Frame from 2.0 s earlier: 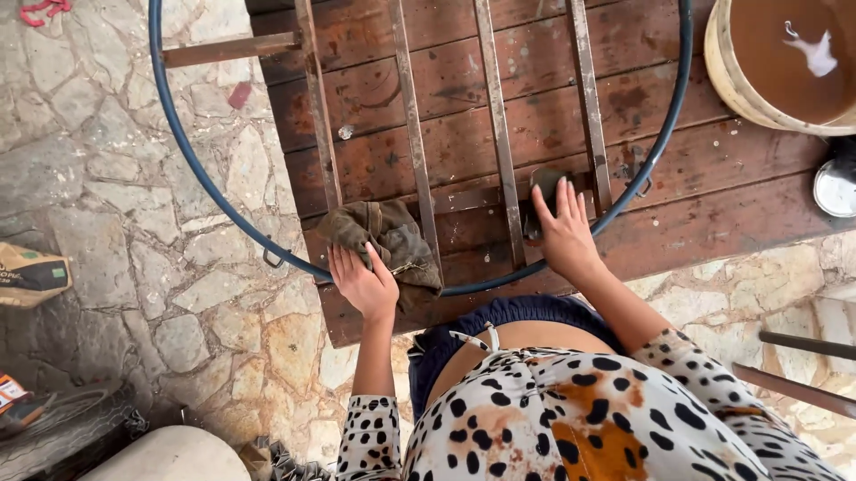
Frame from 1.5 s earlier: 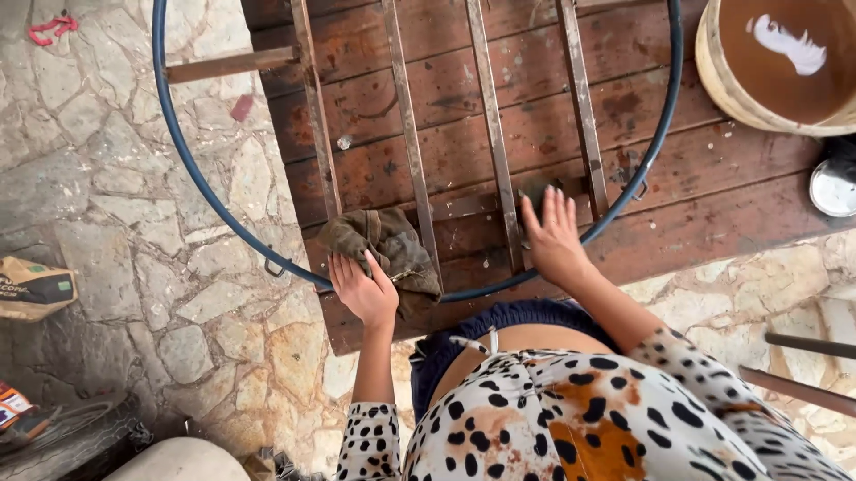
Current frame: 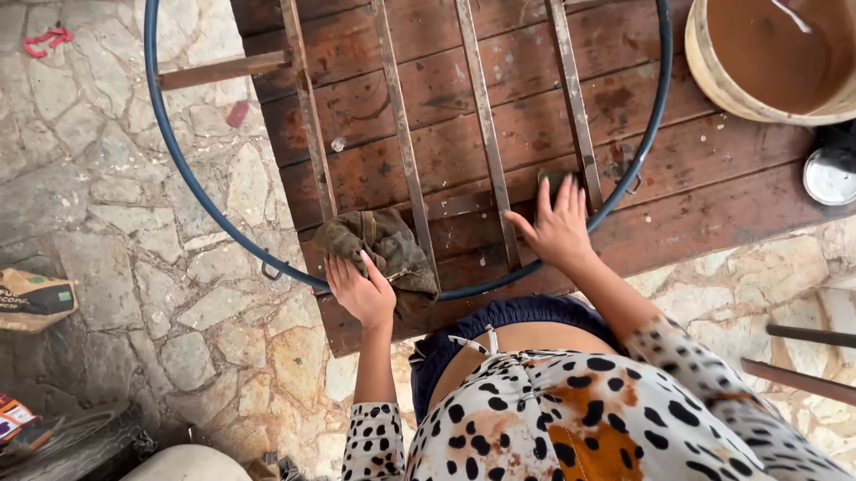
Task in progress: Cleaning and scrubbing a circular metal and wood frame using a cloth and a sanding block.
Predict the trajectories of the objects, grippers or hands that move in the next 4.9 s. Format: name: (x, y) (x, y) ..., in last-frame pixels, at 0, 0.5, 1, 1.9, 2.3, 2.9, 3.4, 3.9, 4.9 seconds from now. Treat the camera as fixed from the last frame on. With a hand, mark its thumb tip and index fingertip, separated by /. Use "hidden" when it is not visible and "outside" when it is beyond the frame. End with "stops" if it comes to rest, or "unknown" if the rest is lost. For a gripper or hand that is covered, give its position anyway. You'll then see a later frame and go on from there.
dark sandpaper piece: (555, 188) (550, 192) (543, 197) (554, 190) (535, 188) (527, 188) (551, 188) (556, 193) (536, 179)
right hand: (504, 219)/(539, 182) (497, 228)/(538, 184) (495, 227)/(535, 185) (499, 233)/(533, 186) (493, 236)/(526, 184) (490, 241)/(515, 191) (491, 236)/(535, 186) (498, 240)/(543, 191) (490, 230)/(526, 179)

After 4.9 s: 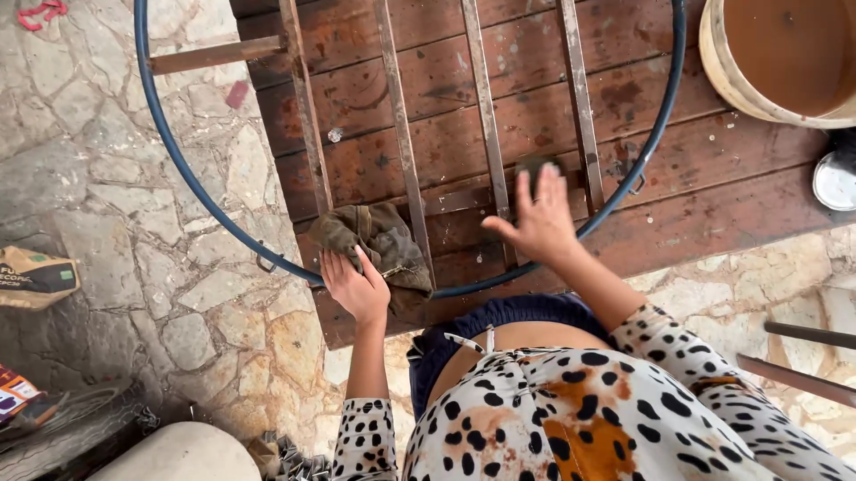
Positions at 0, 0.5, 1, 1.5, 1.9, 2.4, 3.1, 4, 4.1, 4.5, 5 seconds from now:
dark sandpaper piece: (538, 178) (558, 185) (540, 199) (533, 194) (557, 186) (537, 196) (559, 186) (538, 183) (537, 199) (558, 181) (548, 195)
right hand: (489, 228)/(528, 178) (498, 234)/(539, 185) (492, 245)/(528, 196) (482, 231)/(524, 187) (495, 234)/(539, 187) (486, 238)/(526, 191) (502, 223)/(545, 180) (488, 228)/(534, 182) (486, 238)/(529, 191) (496, 220)/(547, 178) (486, 239)/(534, 193)

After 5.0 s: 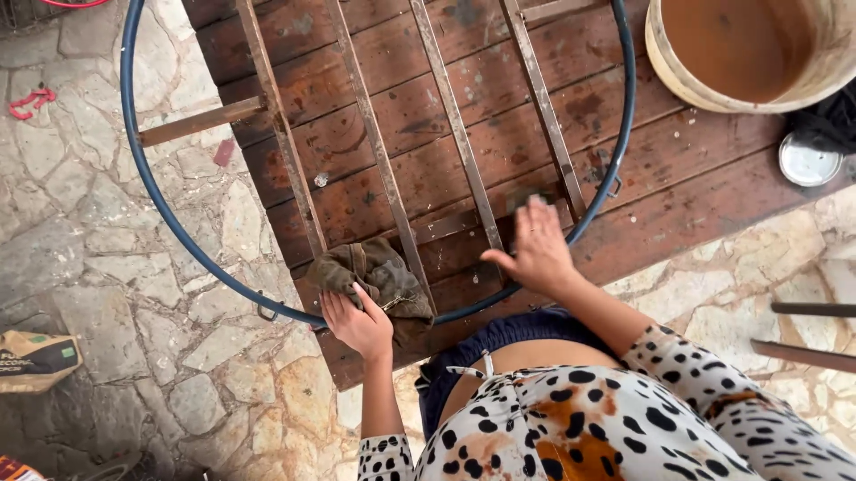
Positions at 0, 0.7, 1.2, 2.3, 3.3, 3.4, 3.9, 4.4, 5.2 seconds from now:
olive-brown cloth rag: (374, 281) (376, 282) (376, 281) (375, 280) (377, 283) (376, 284) (373, 270) (459, 218) (499, 224)
dark sandpaper piece: (530, 208) (535, 196) (537, 201) (532, 193) (521, 205) (523, 195) (614, 176) (782, 139) outside
left hand: (354, 289)/(343, 284) (356, 290)/(343, 282) (356, 290)/(342, 283) (357, 288)/(345, 282) (359, 288)/(347, 281) (358, 287)/(344, 279) (373, 300)/(379, 283) (452, 215)/(465, 196) (618, 218)/(552, 183)
right hand: (476, 258)/(516, 208) (482, 243)/(526, 194) (482, 245)/(528, 198) (492, 244)/(520, 195) (523, 242)/(511, 185) (532, 218)/(518, 185) (652, 172)/(619, 153) outside/(769, 90) outside/(831, 38)

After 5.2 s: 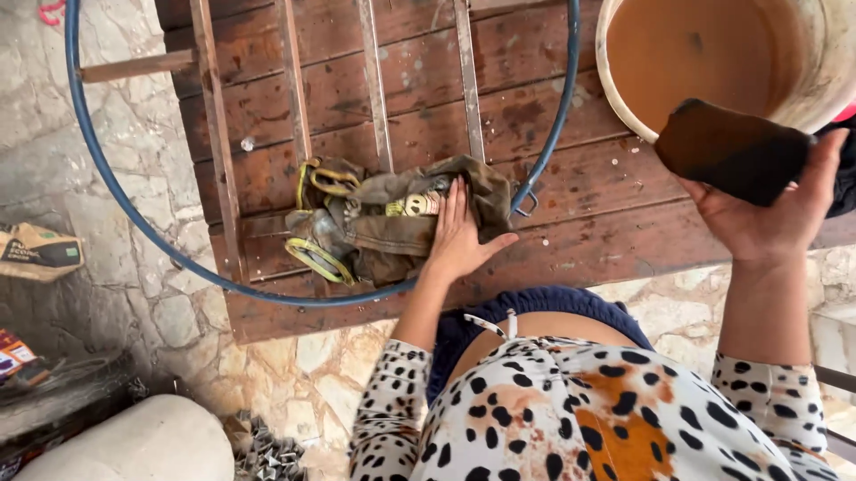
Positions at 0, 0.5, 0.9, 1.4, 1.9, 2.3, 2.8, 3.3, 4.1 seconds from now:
olive-brown cloth rag: (396, 220) (398, 199) (389, 195) (384, 196) (389, 196) (388, 202) (379, 220) (367, 216) (237, 289)
dark sandpaper piece: (733, 152) (744, 137) (787, 150) (792, 140) (807, 133) (815, 129) outside (779, 14) (714, 75)
left hand: (511, 241)/(467, 190) (496, 242)/(458, 189) (470, 201)/(414, 175) (469, 225)/(420, 197) (491, 229)/(455, 187) (481, 244)/(450, 217) (477, 211)/(433, 181) (398, 233)/(409, 225) (216, 308)/(223, 308)
right hand: (839, 139)/(728, 99) (840, 121)/(766, 102) outside/(795, 115) outside/(806, 103) outside/(821, 103) outside/(837, 93) outside (763, 30)/(766, 39) (688, 87)/(687, 80)

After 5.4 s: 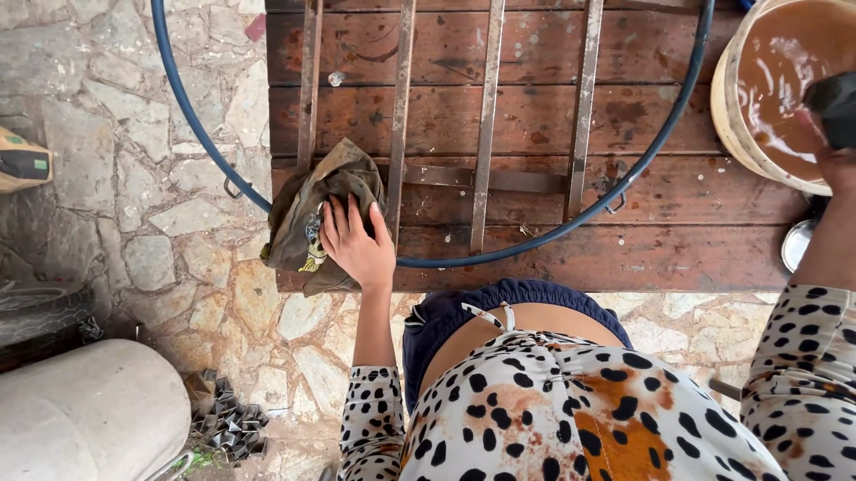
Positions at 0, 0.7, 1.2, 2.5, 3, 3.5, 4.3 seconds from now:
olive-brown cloth rag: (325, 216) (335, 205) (336, 207) (328, 200) (326, 196) stops
dark sandpaper piece: (833, 110) (836, 87) (665, 114) (607, 65) (589, 88) hidden hidden
left hand: (372, 206)/(353, 196) (374, 198)/(356, 190) (373, 199)/(358, 193) (377, 193)/(359, 189) (382, 189)/(360, 184) stops
right hand: outside outside (696, 98)/(682, 87) (608, 48)/(601, 57) (581, 121)/(584, 88) (651, 61)/(668, 53) (627, 96)/(636, 92)

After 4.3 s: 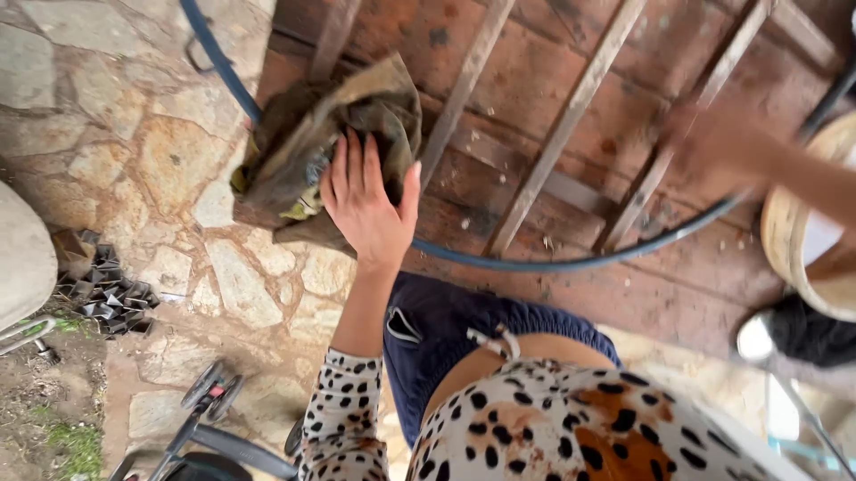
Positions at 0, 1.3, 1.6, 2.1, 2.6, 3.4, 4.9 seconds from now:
olive-brown cloth rag: (329, 152) (313, 178) (312, 185) (325, 178) (341, 144) (425, 156) (340, 125)
dark sandpaper piece: hidden (603, 232) (605, 229) (685, 91) (639, 139) (666, 117) outside
left hand: (413, 163)/(367, 135) (413, 165)/(357, 134) (415, 164)/(359, 134) (416, 163)/(364, 133) (401, 164)/(359, 132) (592, 83)/(589, 10) (370, 134)/(307, 126)
right hand: (692, 136)/(702, 135) (624, 258)/(600, 230) (623, 256)/(606, 223) (672, 168)/(665, 145) (657, 176)/(659, 161) (652, 184)/(643, 134) (749, 50)/(737, 30)

